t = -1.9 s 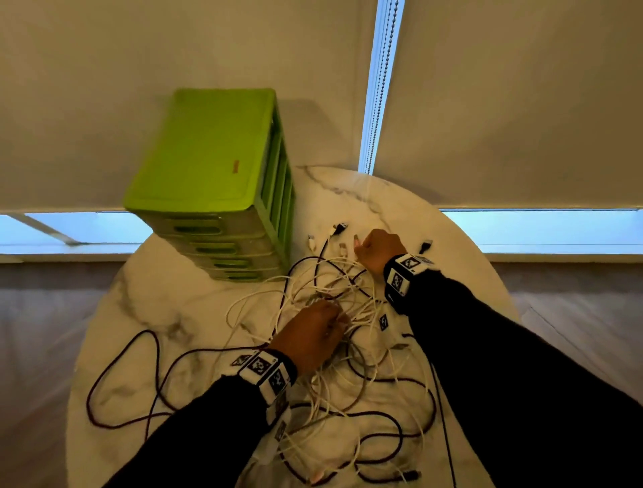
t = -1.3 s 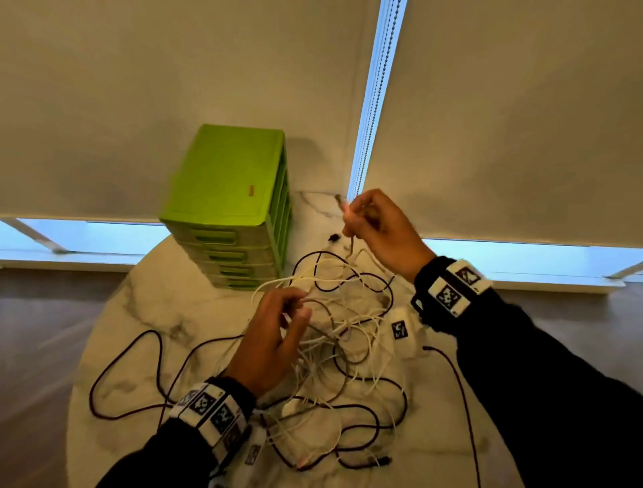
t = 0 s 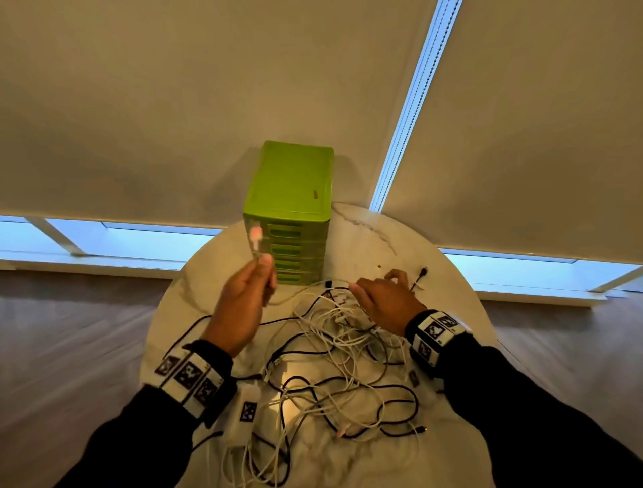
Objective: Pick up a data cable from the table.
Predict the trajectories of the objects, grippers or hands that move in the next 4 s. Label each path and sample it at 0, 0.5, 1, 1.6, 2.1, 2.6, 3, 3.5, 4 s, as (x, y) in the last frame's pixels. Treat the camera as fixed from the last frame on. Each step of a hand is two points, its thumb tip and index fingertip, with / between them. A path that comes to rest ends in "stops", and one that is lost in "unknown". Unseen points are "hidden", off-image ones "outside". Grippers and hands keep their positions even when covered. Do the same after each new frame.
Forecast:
pale data cable with pink plugs: (301, 288) (307, 292) (284, 291) (295, 290) (275, 342) (477, 315) (475, 442) (489, 392) (376, 355)
left hand: (265, 258)/(275, 288) (280, 264)/(293, 288) (242, 247)/(263, 274) (250, 241)/(265, 253) (265, 268)/(282, 270) (386, 297)/(410, 324) (465, 392)/(475, 409) (409, 312)/(432, 325) (371, 280)/(391, 294)
right hand: (352, 284)/(356, 299) (330, 312)/(332, 328) (334, 292)/(337, 305) (344, 325)/(342, 345) (288, 346)/(293, 298) (486, 378)/(478, 393) (461, 467)/(484, 417) (505, 393)/(498, 409) (410, 417)/(409, 409)

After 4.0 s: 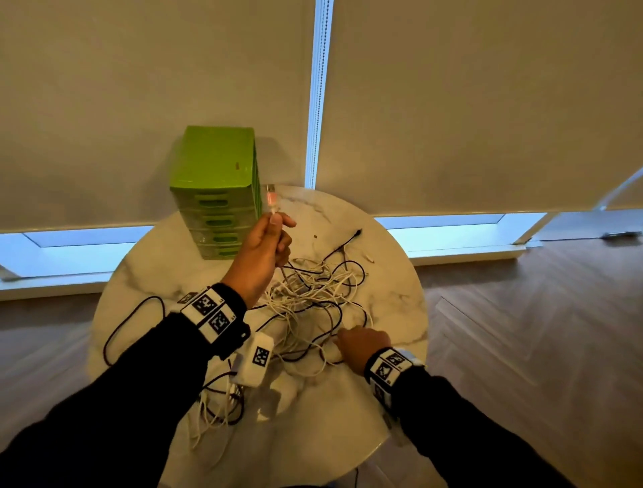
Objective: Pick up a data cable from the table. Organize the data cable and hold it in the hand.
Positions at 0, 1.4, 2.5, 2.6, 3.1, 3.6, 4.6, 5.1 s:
pale data cable with pink plugs: (283, 272) (280, 301) (274, 328) (272, 328) (271, 311) (263, 335) (255, 342) (230, 314)
white data cable: hidden (306, 273) (313, 278) (325, 258) (278, 286) (272, 304) (247, 275) (247, 269)
left hand: (275, 216)/(294, 226) (264, 256)/(278, 262) (269, 267)/(279, 274) (273, 268)/(276, 276) (265, 250)/(270, 249) (249, 260)/(265, 275) (237, 254)/(257, 266) (187, 198)/(206, 220)
right hand: (340, 341)/(341, 338) (310, 264)/(313, 260) (311, 262)/(311, 257) (313, 231)/(313, 227) (271, 273)/(266, 265) (256, 284)/(261, 284) (248, 277)/(251, 296) (284, 280)/(286, 296)

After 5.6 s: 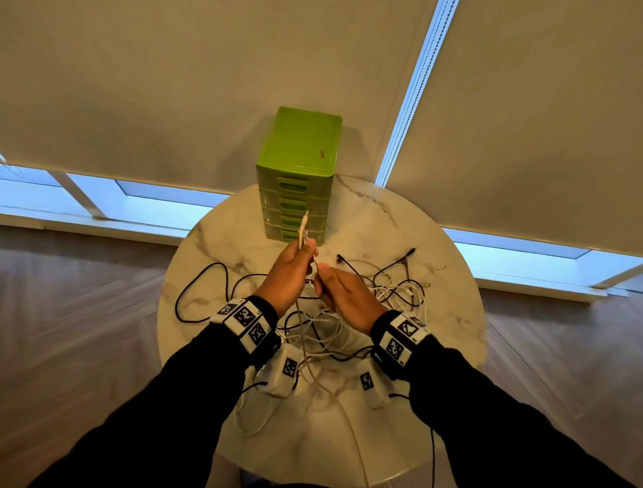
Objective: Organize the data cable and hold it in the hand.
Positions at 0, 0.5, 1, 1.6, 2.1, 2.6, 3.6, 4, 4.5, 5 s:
pale data cable with pink plugs: (301, 342) (270, 296) (294, 327) (385, 372) (396, 419) (404, 410) (417, 300) (365, 315) (368, 311) (362, 309)
white data cable: (313, 274) (303, 248) (325, 242) (456, 365) (487, 367) (429, 359) (422, 296) (368, 319) (375, 313) (372, 311)
left hand: (313, 237)/(320, 255) (256, 182)/(268, 189) (318, 231)/(330, 246) (465, 303)/(461, 317) (464, 332)/(463, 356) (449, 304)/(460, 321) (425, 232)/(408, 243) (382, 258)/(369, 258) (377, 253)/(368, 252) (360, 251)/(354, 256)
right hand: (322, 263)/(320, 293) (337, 293)/(336, 311) (329, 247)/(327, 272) (484, 395)/(485, 402) (495, 394)/(482, 412) (421, 363)/(425, 348) (415, 317)/(411, 330) (378, 330)/(384, 348) (379, 271)/(379, 276) (388, 220)/(390, 228)

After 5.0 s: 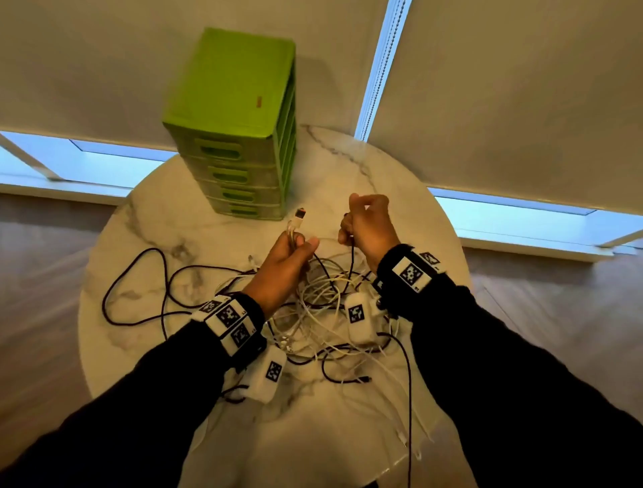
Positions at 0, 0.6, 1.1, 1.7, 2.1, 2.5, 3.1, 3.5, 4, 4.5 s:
pale data cable with pink plugs: (311, 317) (310, 354) (280, 381) (259, 391) (239, 383) (256, 376) (273, 367) (244, 351) (251, 393) (197, 374)
white data cable: (323, 320) (317, 356) (288, 384) (264, 393) (249, 382) (274, 365) (289, 352) (267, 346) (271, 384) (225, 377)
black data cable: (353, 257) (331, 310) (316, 336) (260, 369) (263, 342) (283, 304) (282, 289) (254, 270) (246, 305) (231, 281)
left hand: (313, 240)/(303, 248) (341, 268)/(330, 278) (308, 306)/(325, 303) (281, 301)/(300, 321) (207, 228)/(221, 265) (249, 250)/(260, 259) (250, 230)/(265, 220) (182, 187)/(207, 186) (249, 249)/(257, 277) (141, 198)/(148, 227)
right hand: (354, 195)/(357, 205) (334, 328)/(341, 312) (322, 336)/(313, 354) (268, 365)/(266, 387) (294, 350)/(311, 362) (327, 295)/(327, 322) (296, 320)/(299, 318) (311, 297)/(314, 310) (245, 310)/(249, 334) (321, 312)/(327, 325)

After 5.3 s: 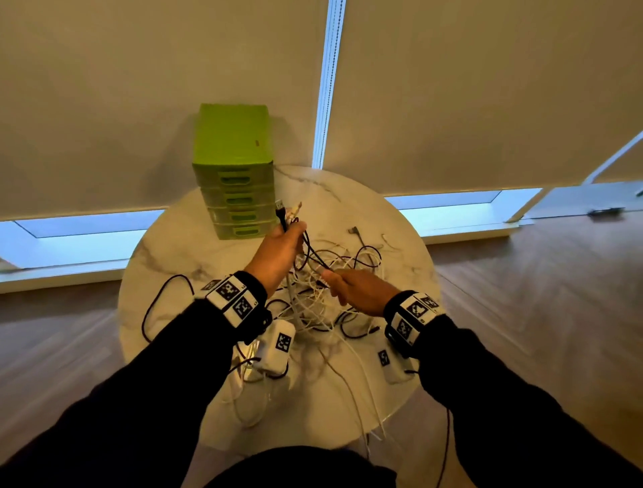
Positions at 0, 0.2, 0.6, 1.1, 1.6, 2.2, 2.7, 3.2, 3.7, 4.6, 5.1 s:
pale data cable with pink plugs: (306, 327) (313, 341) (360, 349) (380, 368) (374, 362) (358, 352) (361, 341) (373, 286) (341, 277) (351, 297) (329, 296)
white data cable: (327, 324) (331, 332) (379, 344) (401, 368) (390, 350) (378, 347) (375, 337) (376, 285) (344, 277) (356, 298) (333, 295)
black data cable: (316, 257) (337, 253) (398, 261) (425, 330) (381, 311) (364, 298) (373, 305) (375, 283) (340, 272) (354, 298) (334, 296)
grey braided data cable: (365, 249) (365, 249) (365, 249) (365, 249) (365, 249) (365, 249) (365, 249) (365, 249) (365, 249) (367, 238) (327, 225)
left hand: (302, 223)/(297, 234) (307, 221)/(307, 231) (368, 233)/(364, 247) (395, 265)/(406, 277) (384, 255)/(393, 278) (354, 240)/(368, 260) (334, 225)/(333, 241) (348, 231)/(353, 249) (342, 203)/(333, 213) (336, 238)/(337, 246) (308, 218)/(309, 221)
right hand: (324, 272)/(333, 297) (360, 270)/(367, 287) (424, 268)/(417, 272) (453, 367)/(449, 358) (382, 318)/(382, 326) (361, 320)/(356, 289) (383, 335)/(388, 323) (365, 290)/(382, 309) (333, 282)/(349, 305) (364, 218)/(370, 219) (322, 219)/(327, 220)

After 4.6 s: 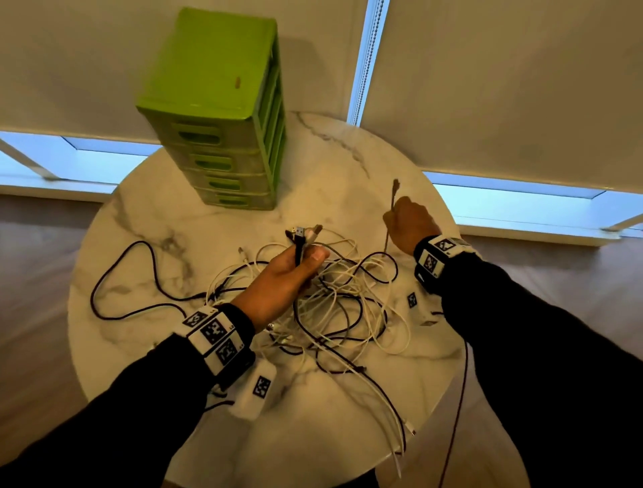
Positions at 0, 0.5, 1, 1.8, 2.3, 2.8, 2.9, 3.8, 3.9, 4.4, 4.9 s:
pale data cable with pink plugs: (320, 340) (262, 361) (233, 355) (202, 374) (213, 374) (183, 389) (192, 392) (139, 399) (146, 400) (229, 387) (373, 479)
white data cable: (327, 344) (269, 362) (238, 356) (212, 378) (222, 383) (193, 397) (202, 402) (130, 387) (138, 393) (233, 393) outside
black data cable: (323, 344) (268, 364) (231, 352) (224, 374) (228, 387) (220, 387) (221, 397) (155, 398) (170, 397) (242, 414) outside
grey braided data cable: (387, 239) (277, 256) (240, 288) (244, 254) (219, 295) (212, 216) (206, 215) (188, 283) (189, 290) (286, 278) (449, 429)
left hand: (319, 253)/(326, 257) (249, 238)/(261, 236) (227, 240)/(252, 267) (126, 192)/(172, 231) (183, 214)/(195, 261) (119, 188)/(155, 225) (157, 213)/(198, 249) (23, 155)/(53, 189) (61, 181)/(91, 204) (250, 238)/(259, 252) (472, 380)/(498, 403)
right hand: (387, 213)/(398, 214) (271, 244)/(279, 247) (246, 298)/(242, 318) (306, 250)/(313, 272) (239, 298)/(248, 335) (285, 244)/(296, 281) (242, 244)/(258, 281) (291, 291)/(303, 317) (278, 267)/(286, 293) (343, 331)/(346, 337) (401, 443)/(389, 422)

